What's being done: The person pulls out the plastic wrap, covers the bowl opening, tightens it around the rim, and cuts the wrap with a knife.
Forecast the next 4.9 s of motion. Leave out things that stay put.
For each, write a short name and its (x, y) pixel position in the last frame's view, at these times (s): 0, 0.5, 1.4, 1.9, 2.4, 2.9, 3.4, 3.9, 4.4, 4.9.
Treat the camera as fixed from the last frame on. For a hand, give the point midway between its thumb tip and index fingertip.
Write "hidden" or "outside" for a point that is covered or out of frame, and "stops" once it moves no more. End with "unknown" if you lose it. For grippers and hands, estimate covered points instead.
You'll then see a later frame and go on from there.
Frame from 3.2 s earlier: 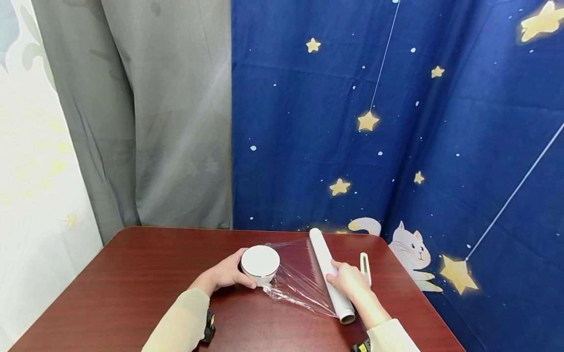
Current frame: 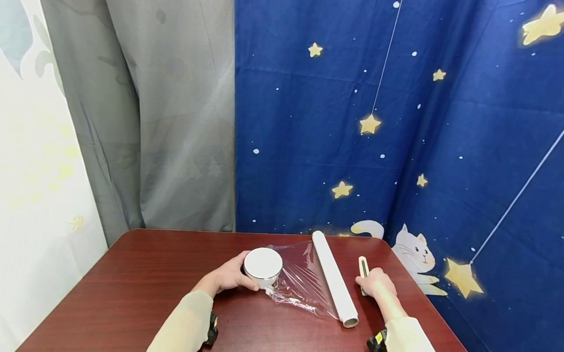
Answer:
cream and yellow utility knife: (364, 271) (361, 254) (360, 244) (357, 244) (352, 241) (356, 242) (354, 242) (360, 244) stops
left hand: (253, 271) (252, 272) (252, 271) (253, 272) (253, 272) (253, 272) (252, 271) (252, 271) (252, 271) (249, 257)
right hand: (361, 283) (356, 263) (356, 254) (351, 252) (346, 249) (350, 247) (350, 250) stops

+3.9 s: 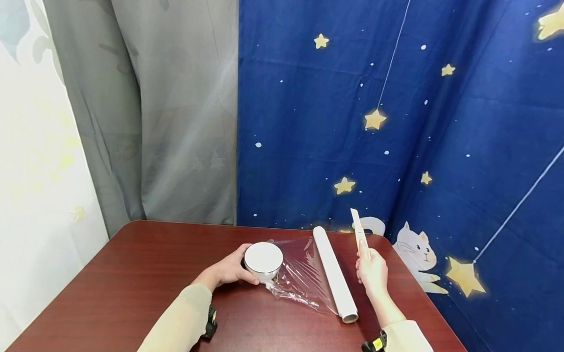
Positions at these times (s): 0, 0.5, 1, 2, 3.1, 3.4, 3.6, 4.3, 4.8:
cream and yellow utility knife: (361, 241) (362, 242) (360, 242) (335, 240) (326, 244) (324, 247) (323, 247) (318, 249) (314, 250)
left hand: (252, 265) (253, 265) (250, 251) (292, 229) (298, 245) (293, 246) stops
right hand: (355, 248) (356, 249) (353, 250) (328, 248) (322, 247) (318, 246) (317, 247) (313, 249) (310, 253)

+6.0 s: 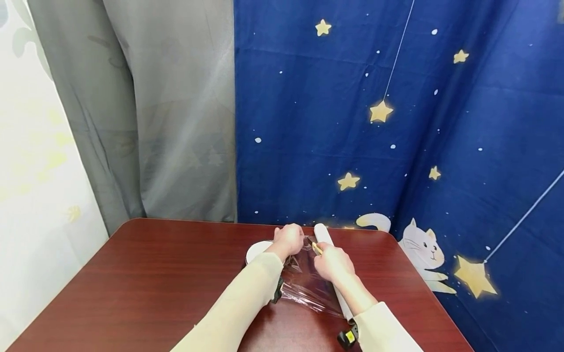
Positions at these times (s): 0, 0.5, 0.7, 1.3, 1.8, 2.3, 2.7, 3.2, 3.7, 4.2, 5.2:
cream and yellow utility knife: (317, 249) (317, 252) (318, 253) (327, 259) (324, 260) (335, 274) (329, 268) (339, 286) (336, 281) (346, 297) (352, 306)
left hand: (297, 242) (296, 238) (295, 236) (295, 235) (294, 235) (294, 233) (293, 233) (293, 229) (293, 227) (291, 227) (289, 225)
right hand: (313, 252) (314, 255) (314, 256) (322, 263) (319, 263) (330, 276) (324, 271) (333, 288) (329, 284) (340, 303) (344, 312)

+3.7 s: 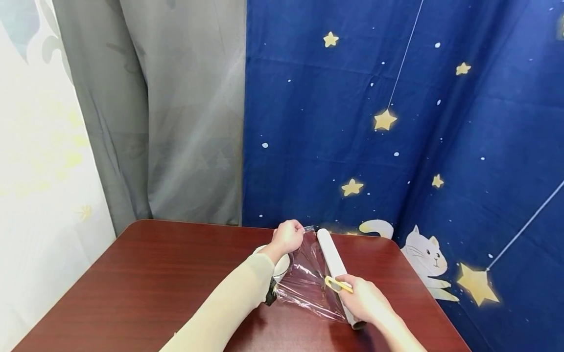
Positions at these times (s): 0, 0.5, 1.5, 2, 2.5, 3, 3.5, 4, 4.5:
cream and yellow utility knife: (339, 286) (350, 301) (355, 310) (369, 330) (366, 314) (363, 306) (358, 299) (352, 281) (343, 268)
left hand: (297, 231) (296, 231) (294, 229) (292, 223) (295, 226) (274, 228) (261, 247) (258, 269) (258, 269)
right hand: (332, 288) (344, 306) (348, 316) (363, 340) (359, 319) (358, 311) (355, 305) (350, 289) (335, 272)

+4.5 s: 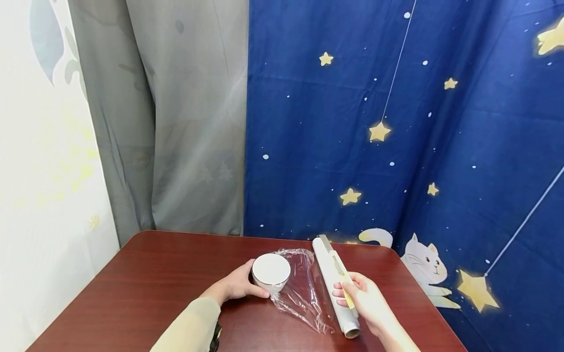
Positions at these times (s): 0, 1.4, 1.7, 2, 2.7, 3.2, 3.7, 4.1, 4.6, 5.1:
cream and yellow utility knife: (344, 276) (339, 243) (341, 244) (341, 246) (343, 248) (359, 253) (370, 265) (375, 275) stops
right hand: (336, 280) (335, 245) (335, 241) (335, 244) (341, 246) (357, 252) (368, 266) (371, 281) (372, 281) (353, 255)

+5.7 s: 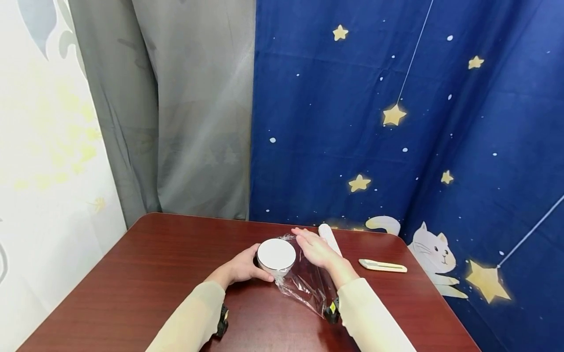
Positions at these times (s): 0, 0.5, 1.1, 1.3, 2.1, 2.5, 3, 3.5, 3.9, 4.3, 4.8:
clear plastic wrap sheet: (302, 277) (300, 282) (301, 281) (301, 288) (301, 290) (303, 294) (299, 286) (296, 281) (293, 275) (292, 273) (290, 271)
right hand: (290, 235) (287, 242) (291, 252) (288, 264) (277, 269) (279, 273) (289, 269) (294, 268) (293, 271) (294, 269) (295, 263)

